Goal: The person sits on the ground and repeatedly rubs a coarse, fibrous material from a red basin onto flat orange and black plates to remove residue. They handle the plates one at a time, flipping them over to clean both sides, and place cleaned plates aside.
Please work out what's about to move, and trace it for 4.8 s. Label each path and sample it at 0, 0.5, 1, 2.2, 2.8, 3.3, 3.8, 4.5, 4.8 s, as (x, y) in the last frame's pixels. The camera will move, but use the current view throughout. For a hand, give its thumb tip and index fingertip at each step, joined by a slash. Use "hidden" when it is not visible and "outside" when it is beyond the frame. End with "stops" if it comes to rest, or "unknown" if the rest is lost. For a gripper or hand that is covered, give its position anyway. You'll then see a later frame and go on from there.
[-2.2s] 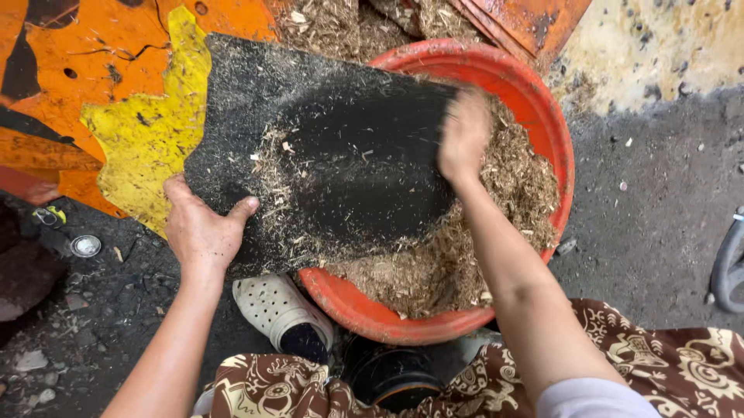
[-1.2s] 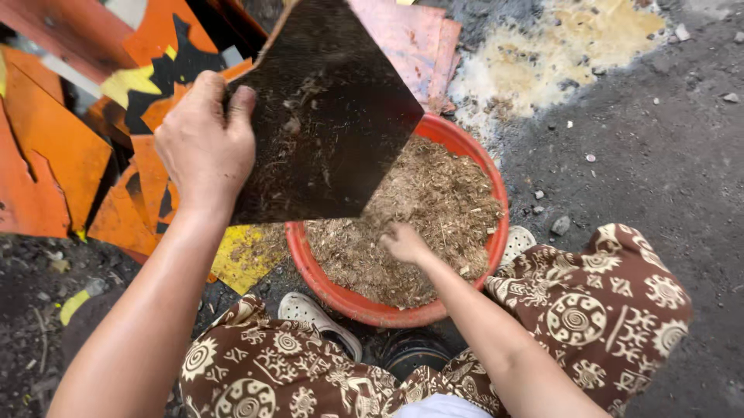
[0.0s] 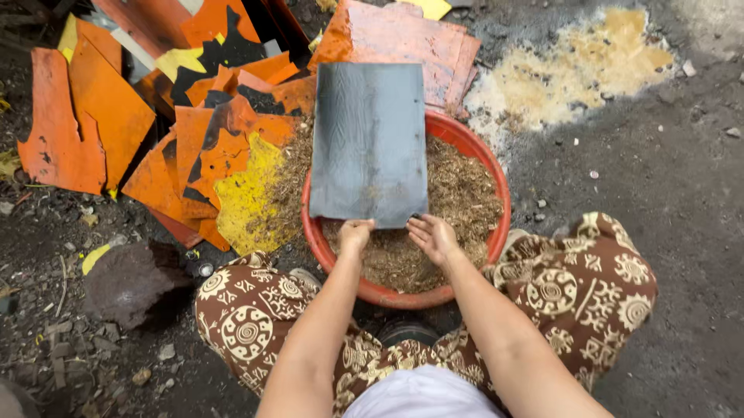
black and orange plate with a chipped edge: (370, 144) (381, 141) (383, 141) (404, 133) (364, 102) (376, 75) (397, 158) (391, 128) outside
left hand: (373, 223)/(369, 226) (319, 151)/(312, 143) (311, 145)/(299, 129) (339, 157)/(325, 133) (340, 132)/(338, 137) (311, 128)/(318, 131) (302, 139)/(284, 145) (274, 131)/(274, 131) (267, 127)/(266, 128)
right hand: (430, 217)/(422, 215) (421, 201)/(434, 197) (431, 176)/(443, 183) (449, 181)/(447, 177) (413, 142)/(420, 140) (432, 145)/(433, 134) (442, 215)/(439, 206) (455, 192)/(458, 164) outside

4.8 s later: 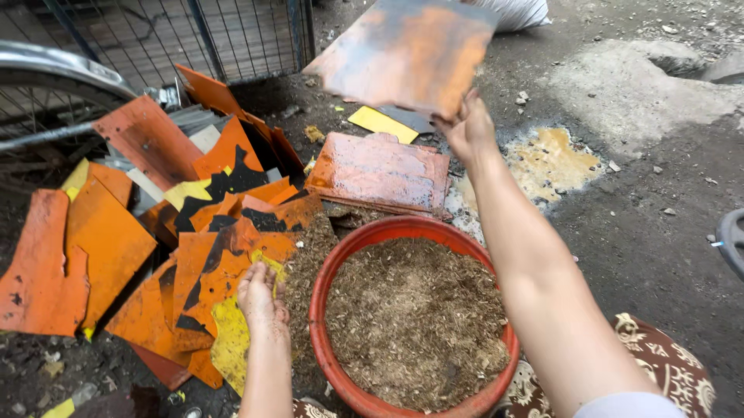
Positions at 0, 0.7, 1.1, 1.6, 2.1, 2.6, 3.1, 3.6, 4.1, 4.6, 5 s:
black and orange plate with a chipped edge: (405, 56) (390, 99) (390, 99) (390, 99) (390, 99) (390, 99) (390, 99) hidden hidden hidden hidden
rectangular orange plate: (378, 170) (378, 170) (378, 170) (378, 170) (361, 158) (361, 155) (400, 168) (386, 228) (350, 263) (334, 280) (331, 274)
left hand: (260, 265)/(259, 266) (295, 264)/(295, 261) (324, 269)/(324, 264) (289, 280)/(290, 278) (271, 292)/(270, 291) (280, 270)/(279, 269) (290, 260)/(289, 255) (304, 270)/(303, 264) (281, 284)/(278, 278) (240, 323)/(217, 326) (255, 328)/(245, 321)
right hand: (478, 93)/(465, 95) (454, 304)/(445, 283) (425, 293)/(419, 277) (415, 220)/(419, 218) (394, 222)/(410, 217) (394, 211)/(396, 206) (440, 225)/(446, 221) (460, 294)/(460, 289) (431, 326)/(443, 295) (419, 351)/(429, 304) (426, 338)/(423, 308)

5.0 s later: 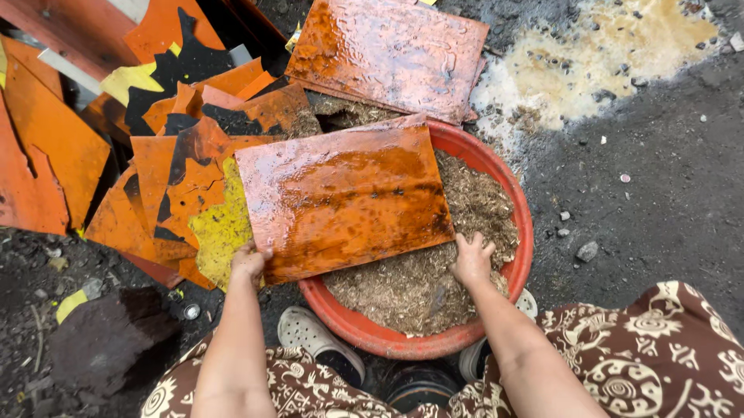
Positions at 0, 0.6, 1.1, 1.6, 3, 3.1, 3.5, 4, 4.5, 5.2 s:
rectangular orange plate: (346, 200) (339, 190) (355, 199) (359, 181) (340, 215) (345, 212) (337, 209) (333, 211) stops
handful of brown sawdust: hidden (424, 200) (347, 219) (380, 183) (402, 207) (419, 207) (364, 152) (355, 157) (344, 207) (378, 254)
left hand: (274, 250)/(264, 240) (283, 246)/(278, 233) (315, 241)/(270, 205) (319, 225)/(290, 193) (308, 232)/(276, 190) (307, 230)/(274, 190) (304, 228)/(270, 188) (299, 230)/(269, 191) (298, 233)/(265, 196) (303, 243)/(276, 205)
right hand: (455, 269)/(456, 235) (416, 224)/(429, 197) (326, 241)/(351, 201) (350, 199)/(365, 168) (397, 200)/(395, 195) (411, 202)/(412, 197) (359, 162)/(357, 147) (349, 165)/(349, 155) (337, 223)/(340, 210) (370, 268)/(371, 250)

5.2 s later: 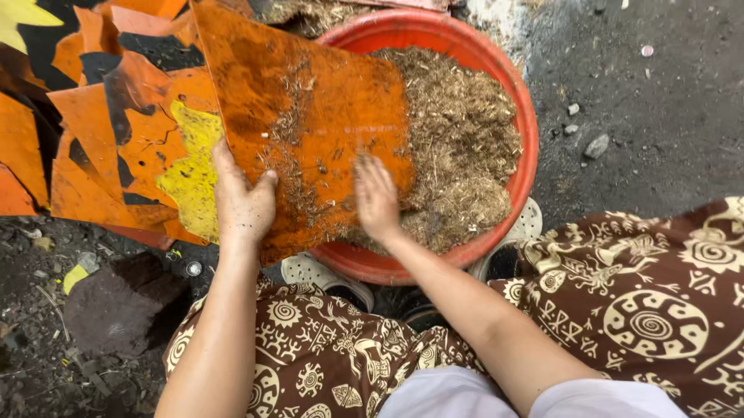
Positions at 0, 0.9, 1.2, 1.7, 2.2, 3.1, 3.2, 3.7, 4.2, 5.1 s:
rectangular orange plate: (305, 134) (249, 161) (248, 161) (266, 137) (295, 101) (293, 127) (292, 131) (291, 141) (296, 125) (297, 142)
handful of brown sawdust: (369, 168) (425, 104) (419, 118) (410, 141) (301, 115) (382, 74) (356, 95) (364, 91) (401, 108) (403, 183)
left hand: (270, 174)/(226, 134) (197, 203)/(158, 163) (207, 208)/(171, 176) (245, 151)/(206, 122) (263, 137)/(230, 100) (241, 154)/(199, 128) (242, 157)/(200, 133) (239, 158)/(200, 136) (246, 152)/(206, 127) (251, 173)/(215, 149)
right hand: (361, 186)/(360, 166) (414, 102)/(418, 100) (391, 131)/(395, 103) (406, 138)/(403, 122) (313, 115)/(320, 80) (373, 84)/(378, 65) (347, 110)/(351, 88) (350, 86)/(366, 77) (380, 103)/(388, 91) (394, 190)/(395, 177)

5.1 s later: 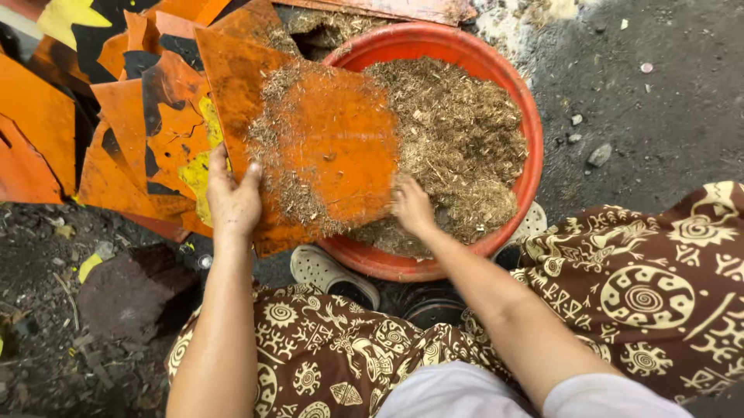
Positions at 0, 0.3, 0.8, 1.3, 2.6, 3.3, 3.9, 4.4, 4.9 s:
rectangular orange plate: (302, 139) (276, 169) (284, 160) (294, 142) (284, 129) (288, 144) (294, 140) (296, 138) (294, 132)
handful of brown sawdust: (402, 188) (404, 174) (383, 121) (394, 96) (319, 122) (403, 162) (405, 172) (290, 148) (308, 136)
left hand: (256, 166)/(223, 141) (229, 198)/(204, 176) (257, 195)/(216, 173) (254, 167)/(211, 144) (272, 161)/(232, 131) (264, 167)/(218, 138) (272, 166)/(216, 138) (254, 144)/(228, 130) (271, 162)/(219, 130)
right hand: (394, 193)/(395, 182) (393, 165)/(387, 167) (370, 120)/(369, 111) (381, 99)/(390, 77) (312, 134)/(321, 96) (372, 157)/(372, 140) (396, 165)/(409, 150) (288, 152)/(283, 132) (307, 137)/(304, 119)

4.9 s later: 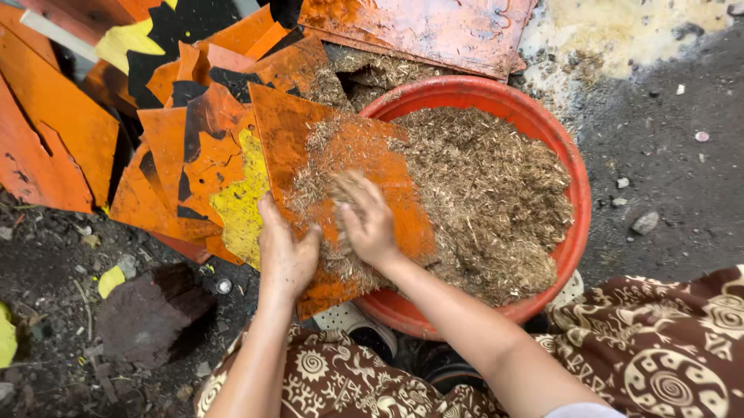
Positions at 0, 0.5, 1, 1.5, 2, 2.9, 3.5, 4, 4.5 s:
rectangular orange plate: (339, 195) (333, 192) (331, 192) (331, 196) (338, 180) (385, 222) (398, 242) (369, 178) (365, 154)
handful of brown sawdust: (350, 195) (414, 131) (442, 182) (377, 158) (378, 189) hidden hidden hidden hidden
left hand: (314, 225)/(264, 189) (298, 224)/(254, 190) (294, 227)/(256, 202) (295, 232)/(254, 205) (309, 224)/(271, 175) (352, 260)/(320, 201) (368, 282)/(340, 223) (308, 179)/(322, 153) (301, 143)/(306, 130)
right hand: (350, 196)/(348, 176) (405, 134)/(406, 133) (433, 176)/(437, 165) (373, 163)/(365, 153) (385, 188)/(377, 178) (400, 118)/(401, 98) (435, 109)/(433, 106) (362, 221)/(354, 191) (363, 224)/(363, 199)

